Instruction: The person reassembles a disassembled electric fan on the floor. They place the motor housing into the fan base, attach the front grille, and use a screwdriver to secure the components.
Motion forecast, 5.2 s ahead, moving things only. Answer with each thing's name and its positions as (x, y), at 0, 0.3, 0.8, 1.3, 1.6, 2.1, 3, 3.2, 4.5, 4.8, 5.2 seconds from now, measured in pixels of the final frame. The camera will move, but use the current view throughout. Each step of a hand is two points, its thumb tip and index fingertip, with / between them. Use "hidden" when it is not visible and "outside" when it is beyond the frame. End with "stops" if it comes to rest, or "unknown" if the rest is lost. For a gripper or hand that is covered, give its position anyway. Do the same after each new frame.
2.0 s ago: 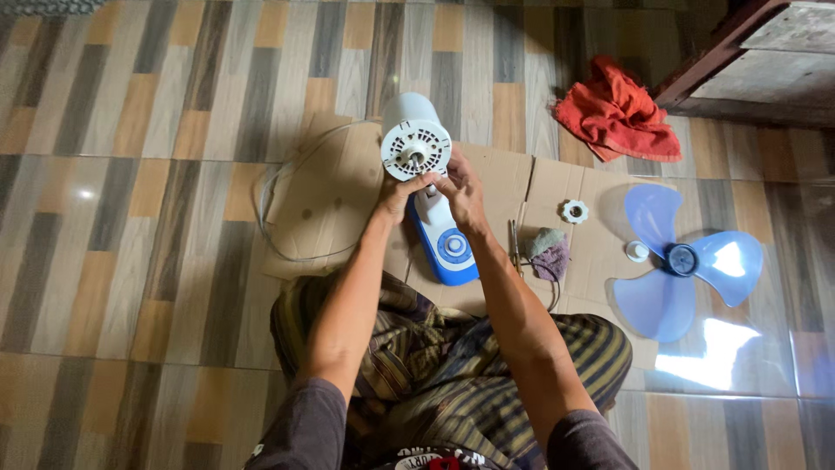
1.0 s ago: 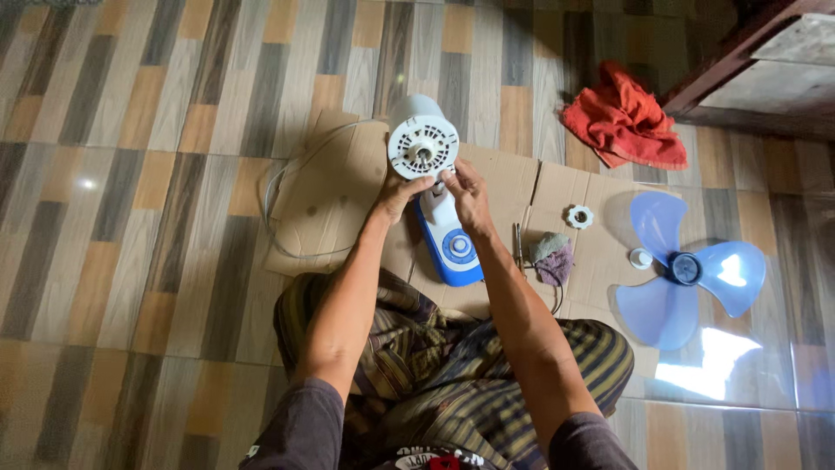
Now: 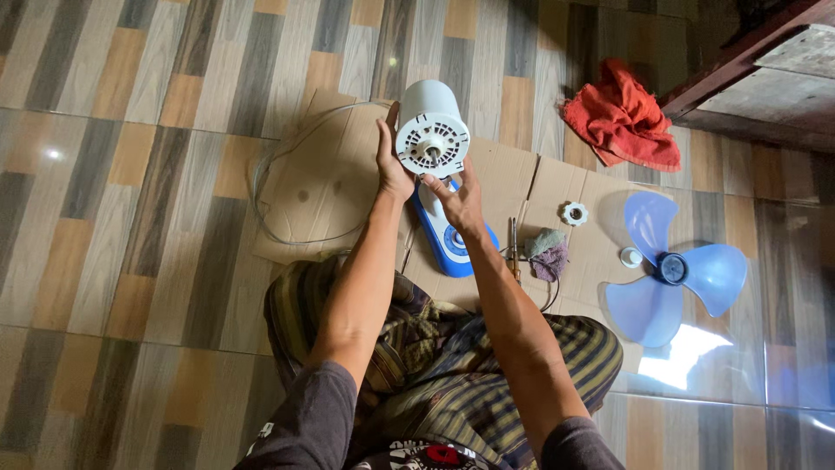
left hand: (377, 123)/(398, 101) (388, 114)/(399, 99) (391, 111)/(403, 96) (412, 93)/(426, 80) (460, 126)/(456, 113) (460, 135)/(457, 123) (461, 136)/(456, 126) (459, 135)/(453, 125) (425, 116)/(428, 109) (406, 119)/(401, 101) (437, 172)/(407, 144)
right hand: (424, 178)/(444, 148) (423, 180)/(441, 150) (422, 177)/(442, 150) (444, 168)/(444, 151) (461, 155)/(460, 132) (464, 152)/(458, 134) (463, 150)/(459, 137) (461, 154)/(459, 136) (469, 152)/(451, 155) (472, 157)/(452, 150) (451, 171)/(453, 151)

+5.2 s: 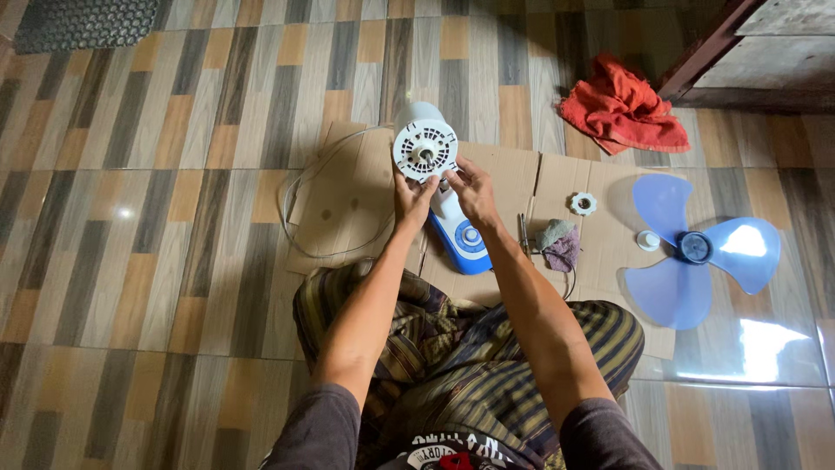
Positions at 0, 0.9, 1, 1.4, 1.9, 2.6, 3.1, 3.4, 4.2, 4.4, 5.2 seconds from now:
left hand: (436, 175)/(406, 153) (455, 186)/(409, 161) (457, 185)/(409, 160) (456, 185)/(430, 164) (452, 185)/(431, 165) (460, 180)/(444, 164) (462, 197)/(425, 166) (453, 188)/(424, 165) (416, 154)/(404, 128) stops
right hand: (448, 173)/(449, 153) (438, 210)/(444, 184) (439, 215)/(444, 190) (443, 212)/(451, 186) (465, 180)/(470, 149) (447, 170)/(457, 144) (454, 166)/(452, 153) stops

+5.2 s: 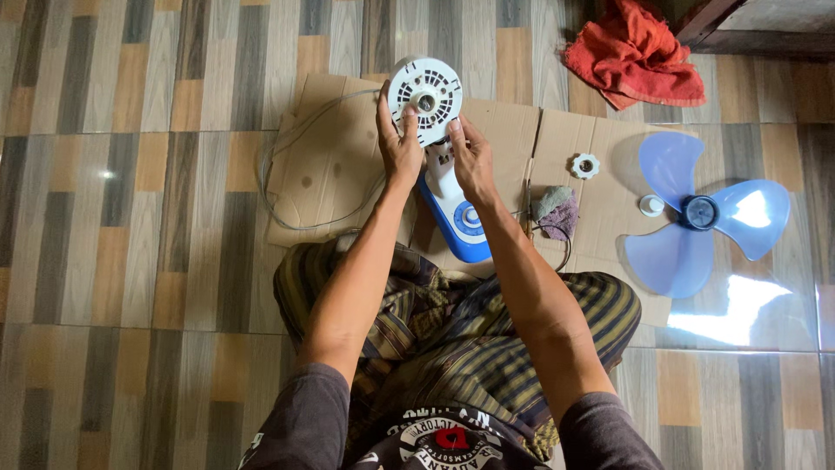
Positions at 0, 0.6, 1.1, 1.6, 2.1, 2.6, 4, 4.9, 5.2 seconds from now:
left hand: (409, 107)/(390, 82) (413, 118)/(391, 102) (444, 135)/(397, 109) (442, 136)/(403, 116) (441, 138)/(404, 115) (440, 135)/(404, 113) (435, 144)/(400, 122) stops
right hand: (454, 123)/(449, 109) (450, 126)/(448, 111) (448, 130)/(447, 114) (450, 132)/(449, 113) (447, 136)/(452, 113) (447, 136)/(454, 113) (568, 135)/(571, 134) (444, 182)/(455, 126) (440, 181)/(450, 120)

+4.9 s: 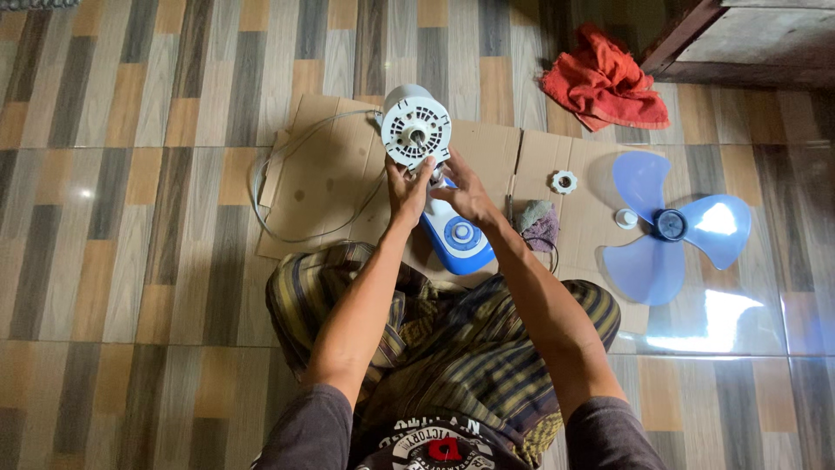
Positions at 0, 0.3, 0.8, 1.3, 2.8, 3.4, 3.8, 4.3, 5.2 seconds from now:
white and blue fan body with motor housing: (428, 166) (424, 161) (425, 163) (423, 165) (422, 158) (417, 142) (410, 152) (420, 159) (428, 150)
left hand: (430, 161)/(396, 142) (429, 157)/(395, 139) (431, 158)/(389, 134) (430, 162)/(398, 142) (436, 162)/(426, 148) (431, 146)/(422, 140) (418, 158)/(413, 152) stops
right hand: (435, 196)/(445, 143) (431, 195)/(441, 137) (434, 195)/(444, 137) (432, 188)/(444, 135) (434, 182)/(444, 129) (428, 170)/(442, 120) (426, 189)/(431, 135) (441, 187)/(442, 137) (440, 174)/(450, 130)

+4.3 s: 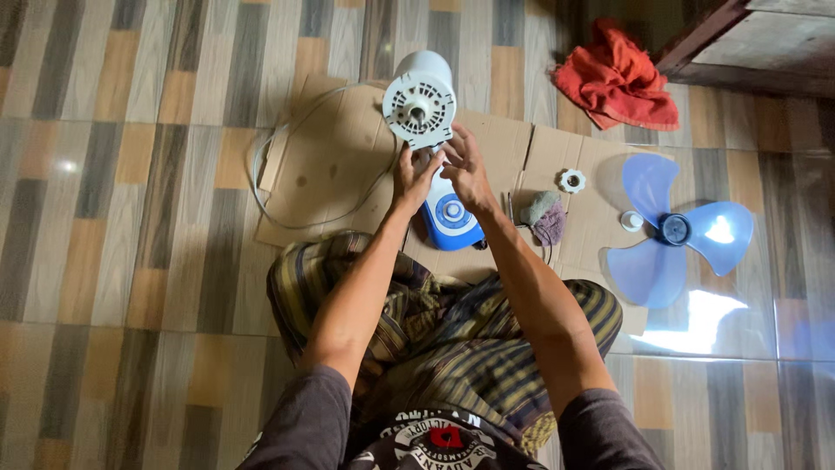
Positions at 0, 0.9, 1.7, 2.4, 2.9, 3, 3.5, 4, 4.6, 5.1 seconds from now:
screwdriver with black and yellow handle: hidden hidden hidden hidden (497, 221) (501, 222) (510, 168) (496, 184) stops
left hand: (442, 154)/(427, 137) (444, 156)/(420, 137) (448, 133)/(429, 134) (434, 134)/(420, 138) (442, 136)/(426, 134) (442, 134)/(425, 133) (455, 148)/(434, 142) (453, 152)/(433, 140) (453, 159)/(413, 143) (467, 182)/(457, 188)
right hand: (448, 174)/(451, 124) (447, 161)/(460, 118) (466, 169)/(467, 153) (478, 196)/(488, 192) (495, 197)/(506, 186) (494, 199)/(506, 189) (528, 162)/(535, 155) (503, 185)/(505, 184) (466, 174)/(472, 151) (501, 171)/(506, 162)

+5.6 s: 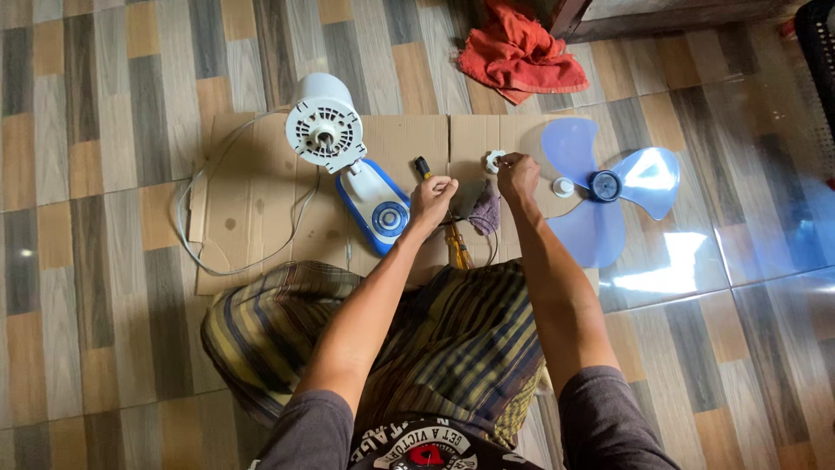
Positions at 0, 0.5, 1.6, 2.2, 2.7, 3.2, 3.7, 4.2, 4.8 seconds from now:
left hand: (455, 182)/(450, 182) (452, 178)/(447, 178) (446, 174)/(440, 173) (444, 174)/(440, 174) (443, 175)/(440, 175) (442, 175)/(438, 175) (422, 166)/(419, 167) (355, 147)/(353, 157) (332, 120)/(297, 112)
right hand: (505, 160)/(503, 156) (491, 159)/(499, 151) (479, 157)/(475, 152) (477, 164)/(477, 153) (475, 160)/(471, 156) (477, 155)/(477, 154) (460, 136)/(461, 136) (415, 114)/(415, 113) (390, 120)/(391, 112)

